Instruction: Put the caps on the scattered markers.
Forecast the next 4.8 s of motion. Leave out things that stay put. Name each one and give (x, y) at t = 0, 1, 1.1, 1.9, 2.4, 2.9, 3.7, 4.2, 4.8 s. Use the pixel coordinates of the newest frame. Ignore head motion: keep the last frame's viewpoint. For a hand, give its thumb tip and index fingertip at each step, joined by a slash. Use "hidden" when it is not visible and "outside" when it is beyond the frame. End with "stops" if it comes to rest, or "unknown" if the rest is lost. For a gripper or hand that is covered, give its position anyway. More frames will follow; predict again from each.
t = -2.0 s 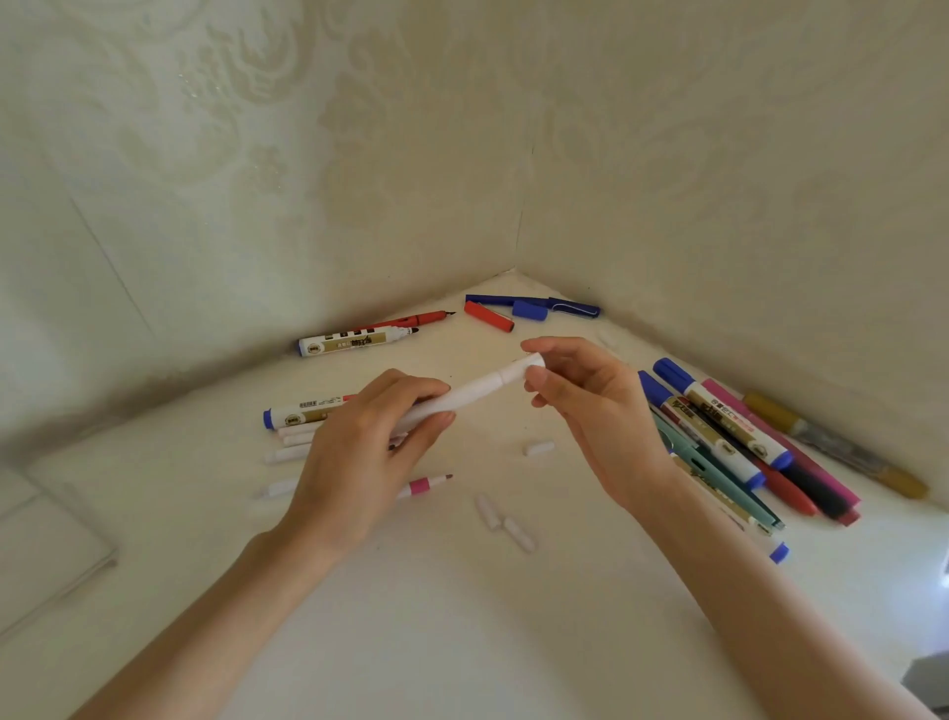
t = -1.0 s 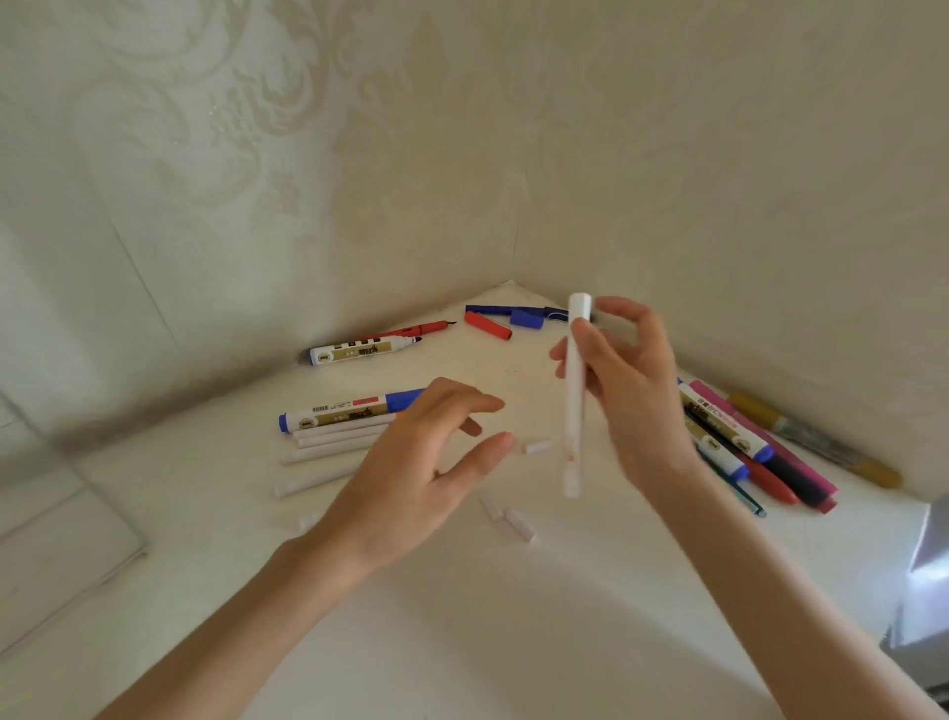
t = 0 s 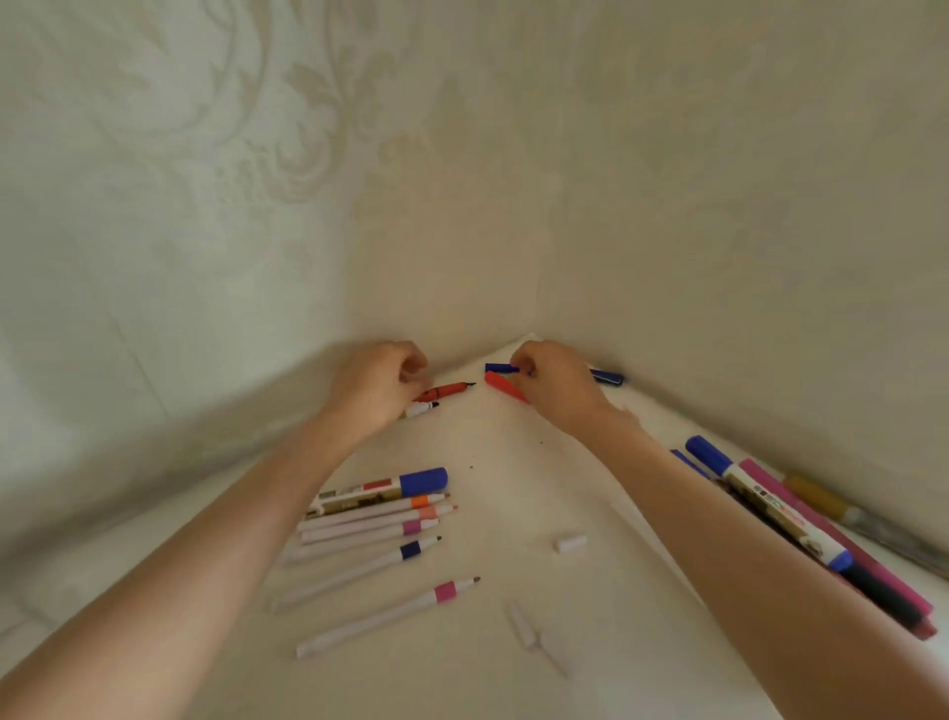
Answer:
red fountain pen: (436, 393) (436, 490) (443, 493) (443, 498) (466, 503) (477, 484) (684, 594) hidden hidden
red pen cap: (506, 386) (551, 414) (551, 416) (549, 437) (519, 456) (519, 435) (626, 525) hidden hidden
thin white marker with pink band: (389, 616) (389, 616) (389, 616) (389, 616) (389, 616) (389, 616) (389, 616) (396, 570) (409, 586)
small white marker cap: (571, 543) (571, 543) (571, 543) (571, 543) (571, 543) (571, 543) (571, 543) (520, 479) (506, 502)
left hand: (425, 378)/(424, 369) (451, 491)/(444, 489) (453, 500)/(448, 492) (454, 498)/(452, 484) (475, 502)/(478, 500) (477, 483)/(455, 503) (431, 557)/(419, 545) (432, 520)/(425, 523) (444, 551)/(437, 540)
right hand: (513, 370)/(516, 369) (561, 406)/(550, 399) (559, 410)/(545, 402) (568, 422)/(559, 406) (511, 453)/(514, 430) (498, 444)/(503, 392) (578, 515)/(559, 484) (528, 469)/(509, 477) (516, 501)/(494, 495)

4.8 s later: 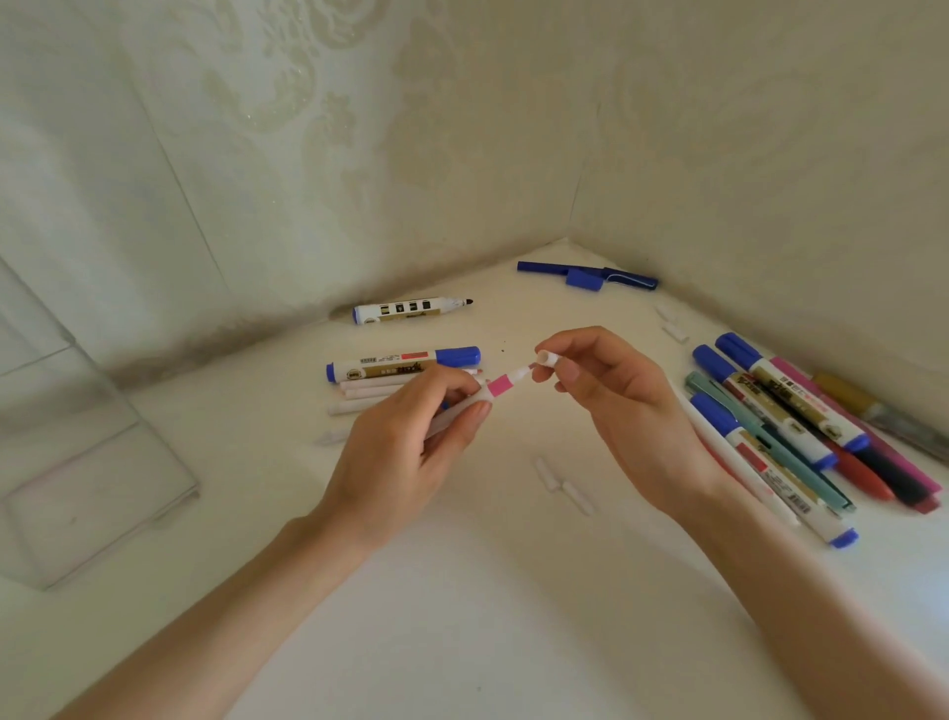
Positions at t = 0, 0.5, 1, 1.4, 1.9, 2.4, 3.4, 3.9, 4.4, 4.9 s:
thin white marker with pink band: (460, 408) (460, 419) (466, 435) (537, 446) (698, 477) (690, 474) stops
small white marker cap: (547, 359) (549, 373) (537, 385) (593, 386) (641, 390) (630, 389) stops
thin white marker with navy band: (338, 436) (338, 436) (338, 436) (338, 436) (338, 436) (410, 418) (434, 396) (448, 413) (452, 416) (641, 444)
small white marker cap: (547, 472) (547, 472) (547, 472) (547, 472) (547, 472) (548, 438) (550, 355) (535, 367) (515, 376) (610, 363)
thin white marker with purple band: (359, 405) (359, 405) (359, 405) (359, 405) (359, 405) (359, 405) (359, 405) (359, 405) (359, 405) (381, 401)
left hand: (485, 403)/(476, 398) (489, 412)/(477, 406) (495, 414)/(485, 411) (553, 417)/(528, 416) (438, 424)/(438, 398) (421, 417)/(419, 408) (451, 393)/(453, 378) (471, 409)/(469, 395) (476, 411)/(472, 413) (469, 417)/(463, 392)
right hand: (554, 367)/(534, 356) (547, 375)/(530, 362) (533, 389)/(539, 383) (581, 390)/(578, 384) (624, 370)/(627, 363) (506, 457)/(527, 454) (555, 347)/(546, 321) (553, 357)/(543, 351) (523, 369)/(521, 363) (607, 347)/(591, 330)

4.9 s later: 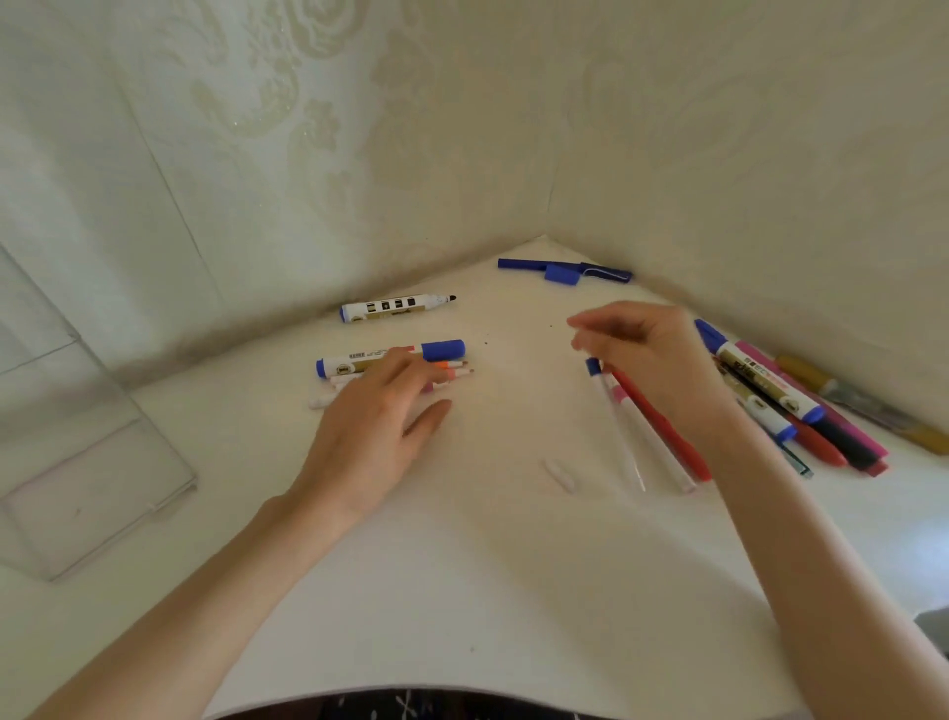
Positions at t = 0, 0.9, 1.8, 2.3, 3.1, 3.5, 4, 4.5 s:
thin white marker with navy band: (617, 423) (634, 432) stops
small white marker cap: (586, 349) hidden hidden hidden hidden (591, 374) (591, 374) hidden
thin white marker with purple band: (375, 393) (419, 378) (422, 385) (442, 393) (566, 467) (570, 460) stops
small white marker cap: (560, 475) (545, 388) (511, 369) (516, 375) (542, 378) (535, 397) stops
thin white marker with salmon band: (426, 376) (426, 376) (426, 376) (426, 376) (426, 376) (426, 376) (415, 380) (414, 398)
small white marker cap: (647, 320) (647, 320) (647, 320) (647, 320) (647, 320) (626, 319) (602, 317) hidden
thin white marker with orange band: (410, 371) (410, 371) (410, 371) (410, 371) (410, 371) (410, 371) (437, 349) (411, 370)
left hand: (456, 403)/(449, 381) (450, 365)/(447, 361) (458, 377)/(453, 365) (462, 394)/(448, 383) (451, 385)/(450, 376) (430, 373)/(423, 359) (427, 383)/(422, 373) (432, 389)/(427, 371)
right hand: (583, 333)/(567, 319) (533, 360)/(521, 349) (512, 381)/(500, 358) (513, 386)/(506, 364) (518, 366)/(523, 359) (639, 295)/(647, 292) (599, 317)/(596, 308) (528, 333)/(509, 306)

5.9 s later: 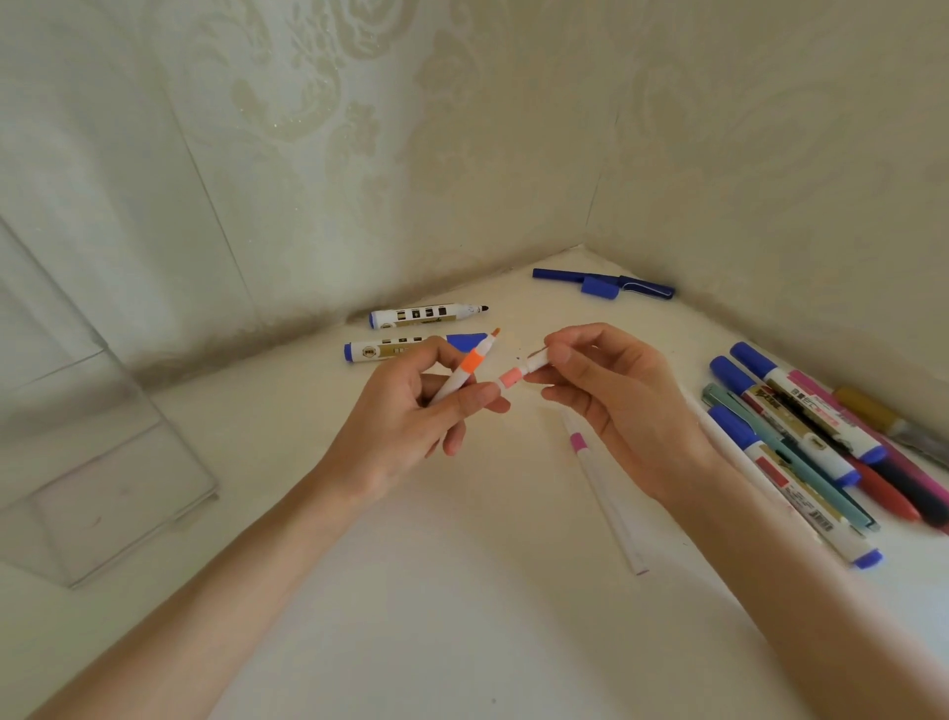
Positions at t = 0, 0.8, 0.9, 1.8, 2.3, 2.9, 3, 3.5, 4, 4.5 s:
thin white marker with salmon band: (474, 398) (481, 432) (510, 454) (386, 555) (386, 555) (386, 555) (386, 555) (386, 555) (493, 490) (619, 459)
small white marker cap: (537, 359) (547, 412) (566, 395) hidden hidden hidden hidden hidden (472, 409) (584, 386)
thin white marker with orange band: (454, 383) (426, 369) (413, 361) (460, 385) (473, 393) (474, 390) (475, 390) (518, 459) (569, 459) (642, 447)
small white marker cap: hidden hidden hidden (548, 337) (533, 351) (526, 345) (528, 345) (506, 371) (525, 406) (595, 384)
left hand: (493, 381)/(474, 385) (454, 363)/(461, 387) (440, 348)/(450, 376) (470, 371)/(488, 394) (477, 378)/(501, 403) (486, 372)/(501, 398) (490, 371)/(501, 395) (456, 376)/(439, 395) (501, 436)/(469, 422) (494, 324)/(492, 320)
right hand: (553, 350)/(541, 339) (547, 411)/(536, 411) (573, 377)/(552, 383) (551, 326)/(556, 323) (535, 343)/(536, 333) (518, 352)/(525, 336) (520, 350)/(527, 339) (493, 363)/(479, 348) (563, 444)/(561, 421) (638, 324)/(627, 307)

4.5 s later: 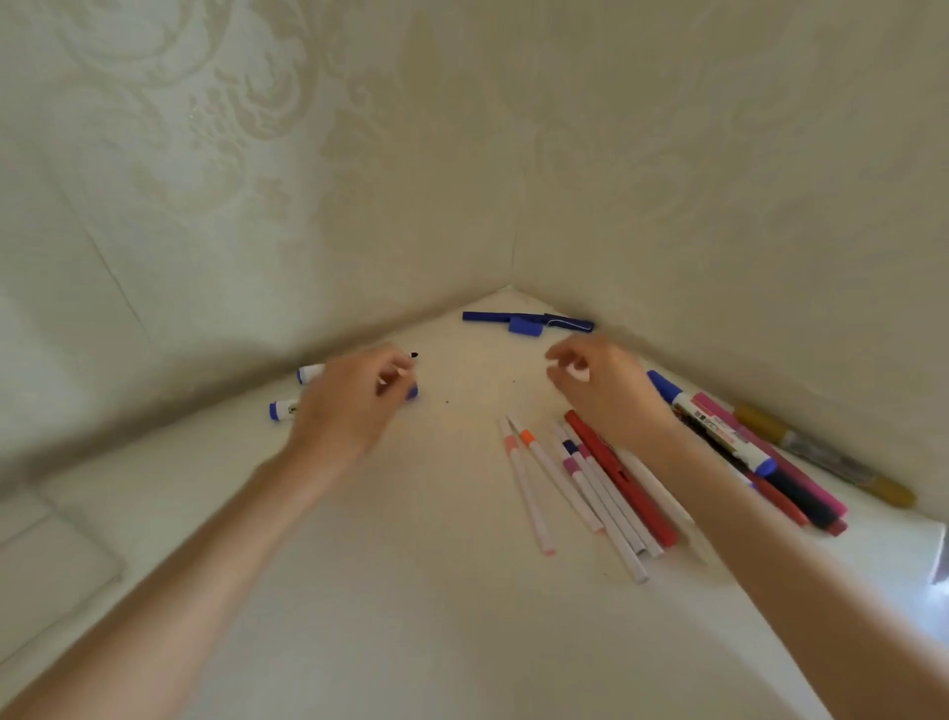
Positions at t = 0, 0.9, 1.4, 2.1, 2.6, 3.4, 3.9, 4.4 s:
whiteboard marker with blue end: (348, 367) (379, 341) (370, 418) (381, 445) (388, 459) (491, 503) (508, 492) (508, 492)
blue whiteboard marker cap: (525, 327) (514, 326) (453, 391) (472, 407) (462, 433) (462, 433) (477, 435) (477, 435)
whiteboard marker with blue cap: (341, 401) (341, 401) (341, 401) (341, 401) (341, 401) (374, 415) (401, 420) (401, 420)
left hand: (414, 372)/(414, 368) (383, 352)/(385, 346) (388, 424)/(394, 398) (403, 449)/(412, 429) (407, 463)/(413, 448) (377, 416)/(372, 407) (485, 310)/(492, 293) (463, 311)/(467, 307)
right hand: (549, 362)/(541, 346) (524, 320)/(512, 327) (464, 391)/(442, 383) (477, 413)/(455, 392) (460, 439)/(440, 423) (435, 418)/(450, 408) (571, 322)/(571, 327) (580, 318)/(570, 314)

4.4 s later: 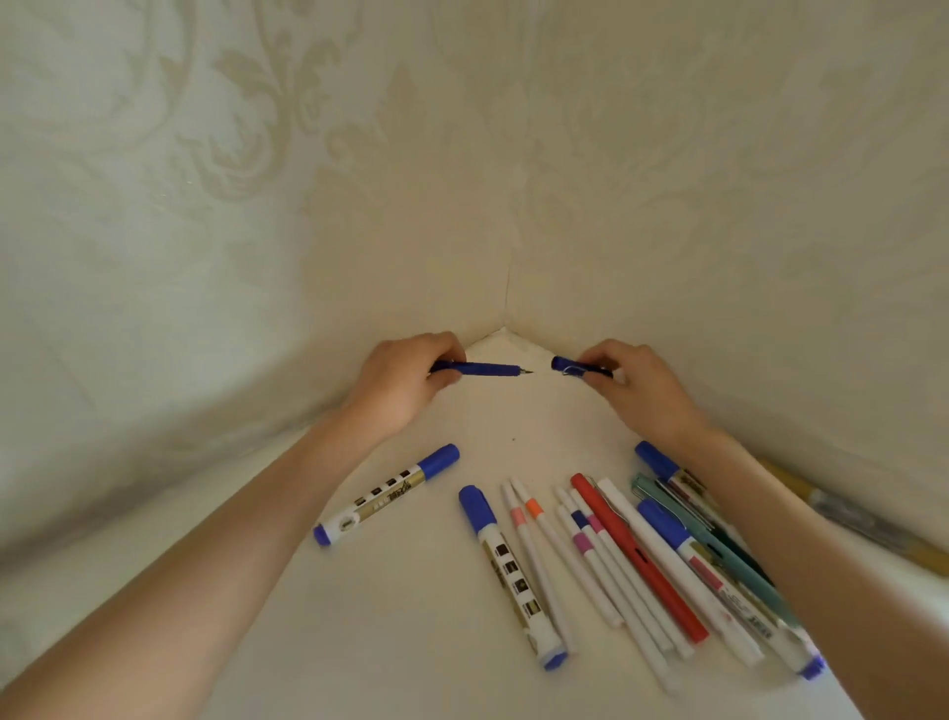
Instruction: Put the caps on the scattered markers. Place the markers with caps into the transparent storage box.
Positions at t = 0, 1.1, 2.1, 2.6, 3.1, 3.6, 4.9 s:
dark blue fountain pen: (480, 368) (416, 513) (595, 639) (562, 683) (562, 683) hidden hidden
dark blue pen cap with clip: (580, 368) (511, 498) (538, 563) (504, 604) (504, 604) hidden hidden
transparent lidded storage box: outside outside outside outside outside (18, 511) (174, 474)
left hand: (456, 366)/(460, 361) (426, 496)/(432, 491) outside/(295, 672) unknown
right hand: (582, 369)/(571, 364) (505, 486)/(488, 465) (529, 496)/(532, 509) outside (25, 611)/(42, 452) outside (463, 539)/(502, 532)

